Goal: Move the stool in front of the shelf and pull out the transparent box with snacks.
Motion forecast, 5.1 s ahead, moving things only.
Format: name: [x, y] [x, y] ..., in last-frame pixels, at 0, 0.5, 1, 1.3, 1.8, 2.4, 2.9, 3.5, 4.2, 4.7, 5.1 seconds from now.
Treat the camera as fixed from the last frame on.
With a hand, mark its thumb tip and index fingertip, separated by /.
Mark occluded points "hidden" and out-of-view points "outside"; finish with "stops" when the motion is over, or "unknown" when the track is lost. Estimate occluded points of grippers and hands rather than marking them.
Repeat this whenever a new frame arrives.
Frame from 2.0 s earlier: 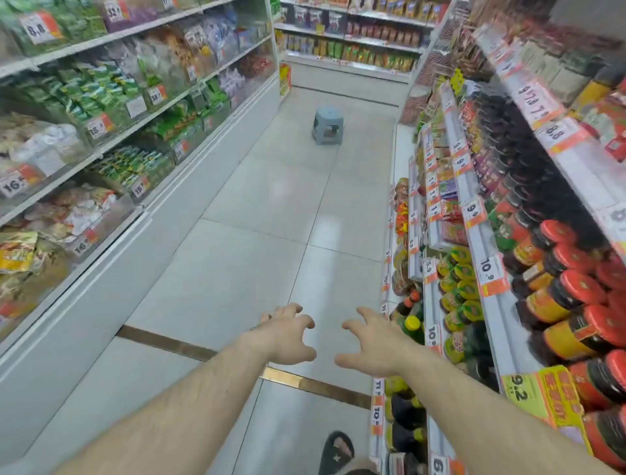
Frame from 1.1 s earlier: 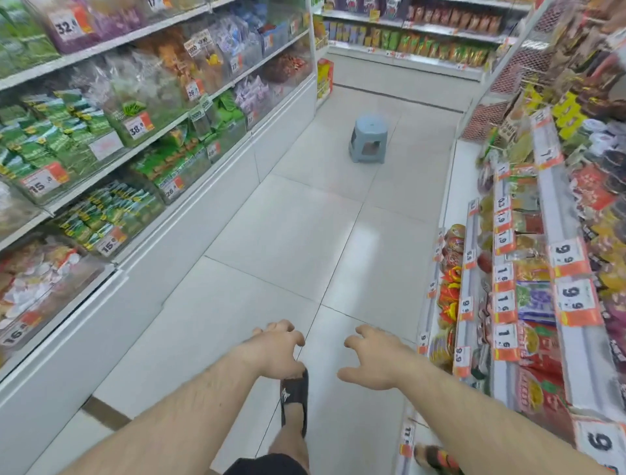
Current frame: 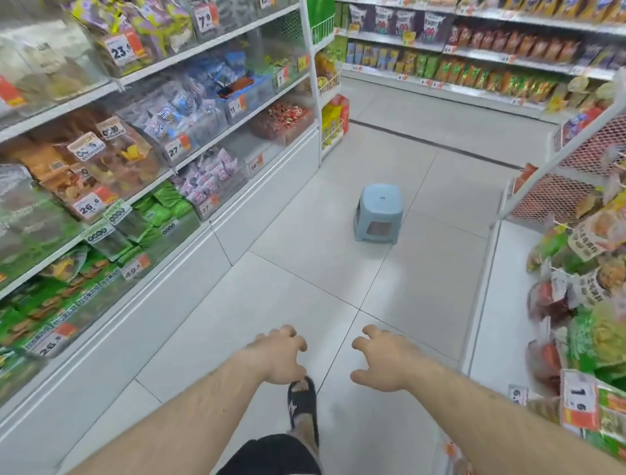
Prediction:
left hand: [306, 367]/[307, 344] [342, 211]/[342, 206] [375, 151]/[370, 152] [368, 133]/[362, 136] [327, 114]/[322, 116] [319, 111]/[313, 115] [306, 133]/[300, 127] [302, 135]/[294, 122] [294, 131]/[293, 128] [300, 128]/[298, 125] [303, 132]/[302, 127]
right hand: [353, 369]/[354, 341] [371, 215]/[374, 208] [398, 151]/[394, 150] [389, 129]/[383, 131] [337, 102]/[332, 104] [324, 104]/[317, 107] [314, 129]/[309, 125] [308, 134]/[299, 122] [300, 120]/[300, 119] [307, 122]/[309, 120] [311, 121]/[313, 120]

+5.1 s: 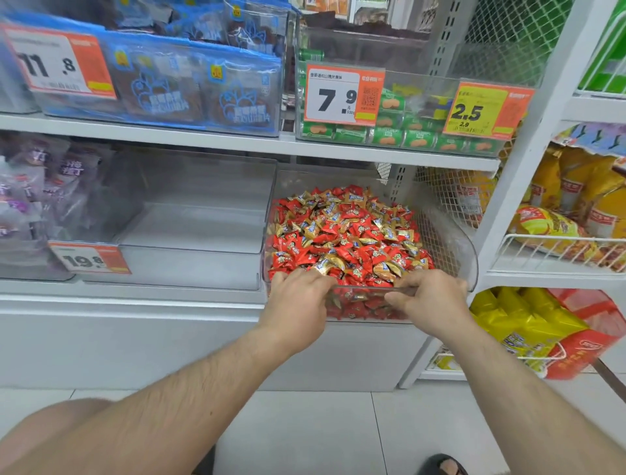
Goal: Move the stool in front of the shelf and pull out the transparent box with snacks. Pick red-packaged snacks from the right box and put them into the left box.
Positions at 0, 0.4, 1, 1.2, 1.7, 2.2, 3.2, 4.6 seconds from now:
clear bin with 19.8 price tag: [181, 227] [181, 227] [181, 221] [180, 234] [172, 243] stops
handful of red candies: hidden hidden hidden hidden hidden hidden [436, 254] [393, 239]
left hand: [319, 293]/[334, 279] [203, 259]/[220, 230] [197, 243]/[208, 244] [195, 264]/[207, 267] [230, 251]/[247, 238] [322, 248]/[341, 242] [347, 227]/[343, 239] [325, 173]/[310, 206]
right hand: [383, 287]/[392, 289] [274, 263]/[285, 265] [190, 261]/[209, 267] [190, 283]/[212, 286] [265, 275]/[275, 278] [388, 253]/[377, 251] [434, 255]/[431, 240] [391, 204]/[369, 217]

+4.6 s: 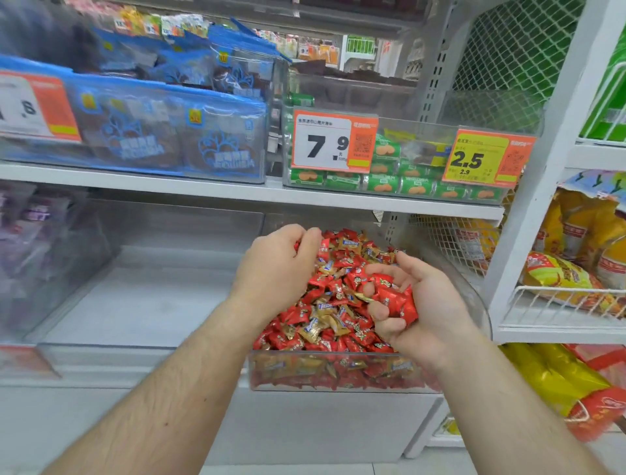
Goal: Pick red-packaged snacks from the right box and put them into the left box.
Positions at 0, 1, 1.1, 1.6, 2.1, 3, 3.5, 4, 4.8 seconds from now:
handful of red candies: [393, 299] [183, 331] stops
handful of red candies: hidden hidden hidden hidden hidden hidden [320, 254] [284, 253] [217, 251]
handful of red candies: hidden hidden hidden hidden [376, 294] [382, 277] [386, 267] [369, 278] [299, 269]
left hand: [315, 224]/[297, 262] [188, 264]/[203, 248] [225, 256]/[242, 246] [319, 287]/[338, 285] [327, 291]/[323, 288] [323, 264]/[326, 275] [333, 259]/[318, 263] [307, 302]/[299, 286] [219, 247]/[218, 262]
right hand: [389, 258]/[365, 272] [221, 257]/[219, 260] [266, 260]/[263, 264] [401, 298]/[392, 306] [373, 307]/[360, 287] [390, 270]/[370, 261] [381, 269]/[393, 287] [363, 283]/[358, 267] [303, 251]/[301, 271]

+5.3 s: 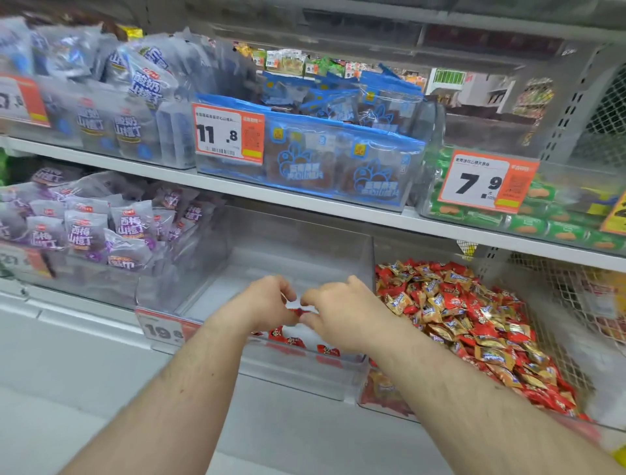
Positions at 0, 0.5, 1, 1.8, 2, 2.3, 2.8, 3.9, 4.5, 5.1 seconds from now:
single red-wrapped candy: hidden hidden hidden hidden [488, 461] [488, 461] [488, 461] [488, 461] [495, 465] [503, 469]
handful of red candies: hidden hidden hidden hidden hidden [469, 326] hidden outside outside hidden
left hand: [296, 316]/[293, 301] [407, 288]/[424, 287] [421, 295]/[430, 298] [426, 304]/[436, 300] [448, 313]/[458, 310] [477, 331]/[476, 316] [503, 367]/[480, 349] outside outside outside
right hand: [299, 309]/[303, 301] [455, 308]/[448, 311] [413, 272]/[426, 257] [490, 326]/[482, 305] [555, 336]/[550, 341] [493, 353]/[516, 353] [564, 346]/[546, 336] outside outside [486, 474]/outside

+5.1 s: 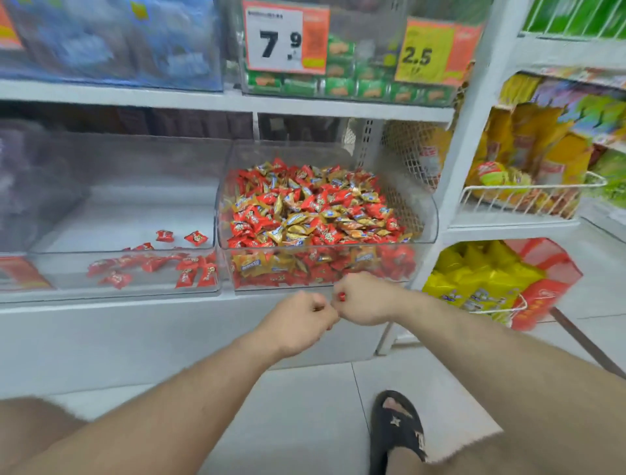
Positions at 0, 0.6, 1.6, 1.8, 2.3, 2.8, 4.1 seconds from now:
handful of red candies: hidden hidden [158, 161] [122, 184] hidden hidden hidden
handful of red candies: hidden [376, 207] [231, 171] [179, 180] [168, 237] hidden hidden
left hand: [337, 313]/[324, 329] [343, 232]/[316, 228] [156, 156]/[162, 168] [122, 189]/[124, 206] [148, 215]/[140, 197] [264, 189]/[278, 186] [307, 193]/[312, 185]
right hand: [334, 304]/[350, 315] [390, 210]/[368, 192] [213, 155]/[211, 154] [154, 166]/[161, 167] [153, 164]/[164, 175] [329, 158]/[322, 162] [393, 197]/[372, 196]

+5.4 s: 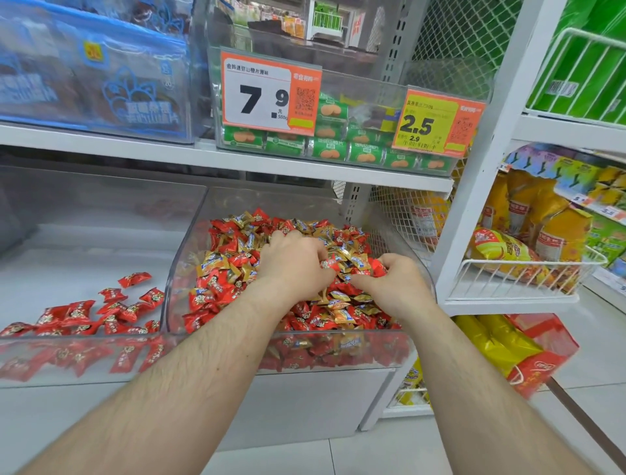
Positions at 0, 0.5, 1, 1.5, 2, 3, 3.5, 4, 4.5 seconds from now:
handful of red candies: [330, 264] [250, 239] [75, 264] [72, 317] hidden hidden hidden hidden hidden
handful of red candies: [378, 267] [357, 258] [112, 265] [108, 308] hidden hidden hidden hidden hidden
left hand: [336, 265]/[327, 254] [255, 247]/[248, 242] [81, 275]/[78, 266] [76, 281]/[89, 246] [198, 233]/[180, 217] [190, 237]/[198, 218] [212, 273]/[260, 267] [226, 265]/[247, 270] [285, 272]/[292, 294]
right hand: [351, 276]/[368, 279] [332, 263]/[357, 273] [114, 274]/[119, 270] [111, 306]/[100, 286] [251, 237]/[246, 234] [272, 275]/[265, 265] [344, 254]/[338, 252] [299, 290]/[309, 260] [399, 269]/[390, 265]

